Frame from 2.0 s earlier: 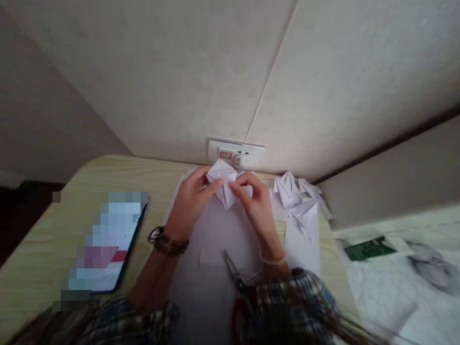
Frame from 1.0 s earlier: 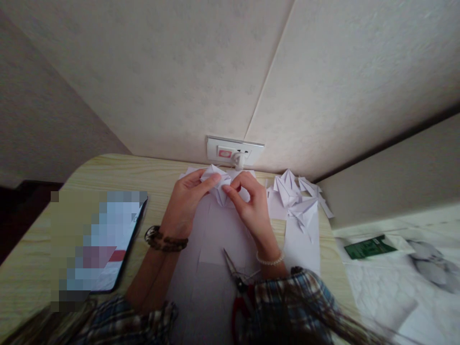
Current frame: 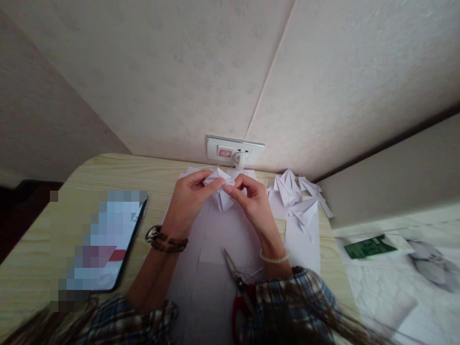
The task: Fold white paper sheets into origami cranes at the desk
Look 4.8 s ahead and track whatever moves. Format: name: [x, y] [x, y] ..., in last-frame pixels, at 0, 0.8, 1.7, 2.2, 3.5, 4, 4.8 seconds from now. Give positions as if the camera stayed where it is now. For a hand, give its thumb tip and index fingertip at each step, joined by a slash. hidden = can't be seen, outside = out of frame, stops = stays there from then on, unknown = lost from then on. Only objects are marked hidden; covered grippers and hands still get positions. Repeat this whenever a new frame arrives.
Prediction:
right hand: [224, 186]/[235, 196] [227, 184]/[231, 191] [228, 185]/[237, 194] [228, 183]/[231, 191] [234, 179]/[237, 188] [235, 177]/[239, 181] [237, 176]/[240, 182]

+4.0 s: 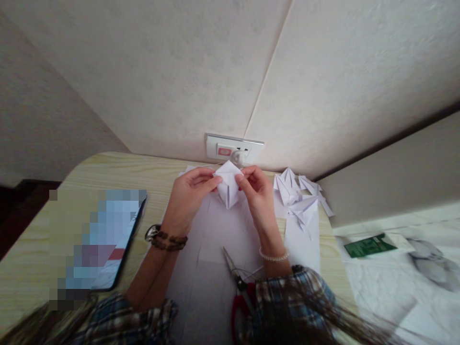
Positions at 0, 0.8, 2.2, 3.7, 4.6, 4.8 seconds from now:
partly folded white origami paper: [229, 183] [228, 183] [228, 184] [225, 175] [224, 171] [225, 170]
right hand: [235, 175]/[239, 179] [236, 175]/[240, 180] [235, 177]/[240, 184] [230, 179]/[236, 186] [225, 180]/[232, 188] [224, 180]/[232, 189]

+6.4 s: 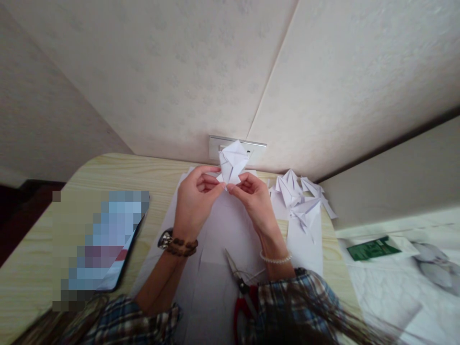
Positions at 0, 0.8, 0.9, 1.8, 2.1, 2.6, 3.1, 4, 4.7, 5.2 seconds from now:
partly folded white origami paper: [232, 162] [228, 173] [228, 175] [230, 182] [228, 184] [228, 185] [228, 185] [227, 187] [227, 191] [231, 185]
left hand: [228, 184]/[221, 171] [229, 178]/[223, 182] [230, 180]/[223, 183] [230, 177]/[226, 175] [230, 177]/[227, 174] [230, 178]/[227, 174] [230, 178]/[227, 174] [224, 171]/[221, 184] [235, 182]/[226, 171] [226, 183]/[217, 170]
right hand: [226, 188]/[233, 185] [227, 181]/[235, 192] [231, 179]/[237, 191] [234, 179]/[236, 191] [231, 182]/[233, 195] [231, 180]/[233, 193] [232, 181]/[234, 194] [229, 182]/[235, 196] [232, 180]/[237, 197] [238, 180]/[245, 168]

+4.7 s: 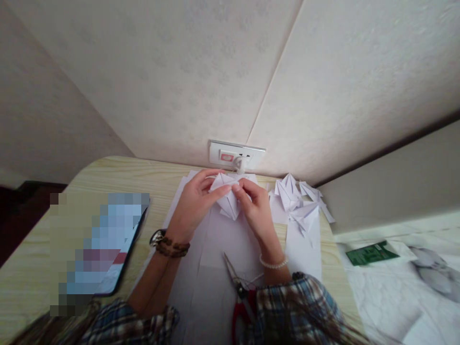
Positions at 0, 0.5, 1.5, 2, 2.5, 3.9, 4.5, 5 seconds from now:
partly folded white origami paper: [227, 195] [231, 188] [229, 187] [227, 190] [226, 190] [228, 176] [226, 177] [234, 184]
left hand: [235, 186]/[226, 175] [226, 186]/[217, 174] [233, 185]/[229, 175] [234, 185]/[228, 177] [234, 185]/[228, 181] [226, 179]/[212, 170] [224, 174]/[228, 172] [235, 188]/[237, 186]
right hand: [232, 184]/[237, 200] [238, 183]/[245, 172] [236, 183]/[238, 173] [235, 183]/[237, 177] [233, 182]/[236, 189] [236, 183]/[235, 177] [229, 187]/[221, 182] [242, 177]/[243, 176]

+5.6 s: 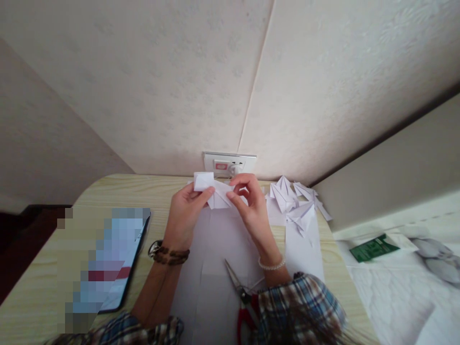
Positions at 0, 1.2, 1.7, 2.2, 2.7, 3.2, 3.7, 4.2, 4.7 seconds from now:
left hand: [219, 187]/[215, 184] [226, 193]/[219, 183] [226, 192]/[218, 183] stops
right hand: [226, 191]/[231, 187] [231, 188]/[230, 194] [230, 190]/[227, 192] [230, 189]/[229, 195] [231, 189]/[232, 194] [230, 188]/[234, 196] [229, 188]/[232, 194] [234, 185]/[236, 189] [234, 186]/[236, 192]

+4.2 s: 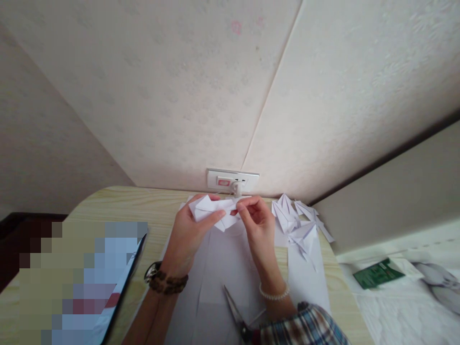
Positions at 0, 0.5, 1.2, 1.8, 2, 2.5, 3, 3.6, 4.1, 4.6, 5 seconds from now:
partly folded white origami paper: [216, 211] [215, 210] [216, 212] [217, 212] [215, 212] [214, 210] [221, 214] [223, 219] [219, 214] [219, 216] [218, 221]
left hand: [229, 209]/[217, 200] [229, 208]/[215, 201] [227, 210]/[219, 206] [227, 210]/[219, 205] [226, 208]/[217, 202] [220, 207]/[211, 197] [228, 209]/[218, 201] [232, 216]/[223, 203] [223, 215]/[227, 206] [228, 216]/[229, 209] [232, 218]/[231, 211]
right hand: [238, 203]/[239, 207] [237, 204]/[240, 210] [229, 207]/[236, 220] [228, 207]/[235, 219] [229, 208]/[230, 216] [229, 209]/[231, 210] [232, 207]/[236, 210] [233, 207]/[230, 210] [232, 211]/[227, 215] [231, 212]/[229, 219] [230, 213]/[229, 220]

